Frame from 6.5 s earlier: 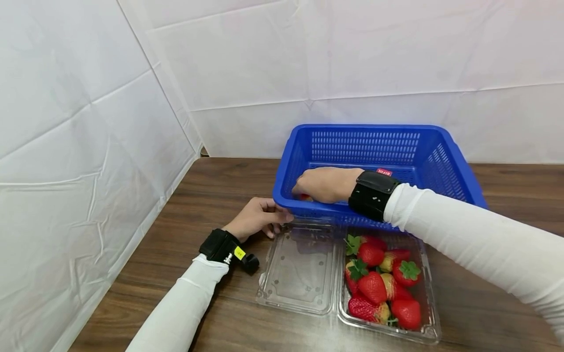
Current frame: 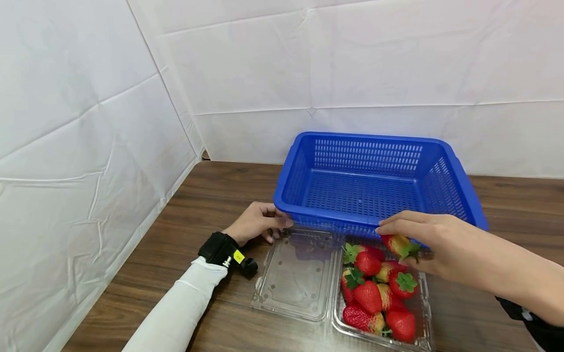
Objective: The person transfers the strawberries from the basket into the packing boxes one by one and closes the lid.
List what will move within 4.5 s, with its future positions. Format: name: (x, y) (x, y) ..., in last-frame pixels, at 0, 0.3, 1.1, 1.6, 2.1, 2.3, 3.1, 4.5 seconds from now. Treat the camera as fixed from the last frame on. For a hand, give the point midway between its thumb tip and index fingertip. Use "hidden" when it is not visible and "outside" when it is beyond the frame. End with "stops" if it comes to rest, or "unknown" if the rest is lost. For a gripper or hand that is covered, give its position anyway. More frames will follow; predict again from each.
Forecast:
red and yellow strawberry with green leaves: (398, 244) (397, 251) (392, 259) (389, 260) (388, 260) (389, 258) (386, 253) (391, 261)
right hand: (392, 249) (389, 253) (382, 260) (378, 263) (376, 262) (379, 261) (386, 258) (409, 254)

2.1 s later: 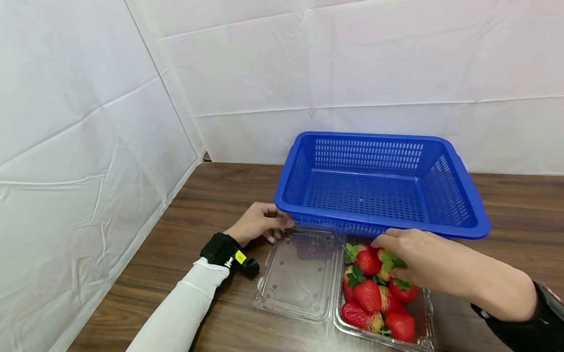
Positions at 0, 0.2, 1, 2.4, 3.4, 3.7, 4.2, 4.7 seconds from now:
right hand: (378, 261) (381, 260) (387, 257) (411, 252) (408, 258) (407, 258) stops

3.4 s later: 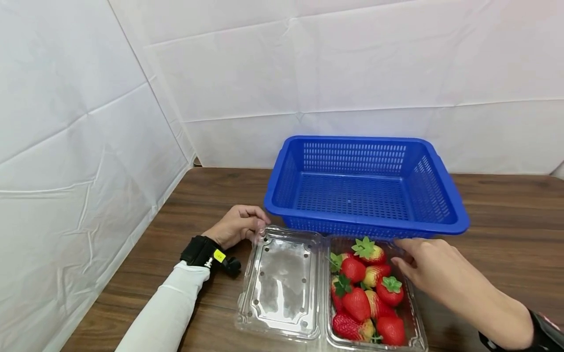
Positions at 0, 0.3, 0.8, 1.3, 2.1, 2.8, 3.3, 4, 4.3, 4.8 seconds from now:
clear plastic clamshell box: (330, 289) (329, 288) (329, 289) (331, 290) (356, 291) (360, 292) (359, 293) (355, 295) (353, 296) (349, 298)
left hand: (269, 222) (267, 223) (272, 229) (287, 242) (310, 255) stops
right hand: (392, 255) (392, 255) (390, 256) (387, 256) (385, 256) (381, 254) (380, 256) (381, 247) (379, 244) (376, 248)

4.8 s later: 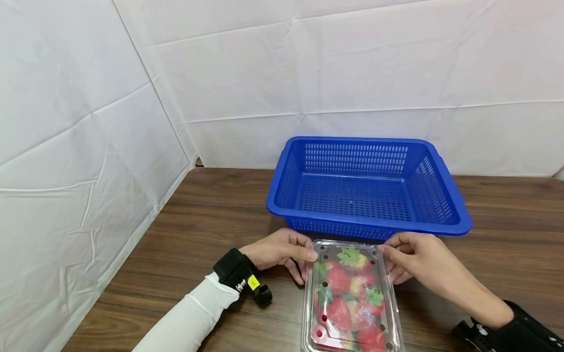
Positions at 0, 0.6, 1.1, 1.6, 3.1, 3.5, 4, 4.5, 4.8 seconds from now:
clear plastic clamshell box: (351, 298) (351, 299) (351, 299) (349, 300) (340, 292) (344, 288) (352, 283) (351, 280) (350, 276)
left hand: (314, 258) (314, 258) (314, 258) (314, 258) (315, 256) (316, 249) (306, 251) (296, 262) (295, 283)
right hand: (378, 249) (379, 251) (378, 251) (378, 253) (384, 259) (382, 256) (392, 258) (398, 261) (397, 261)

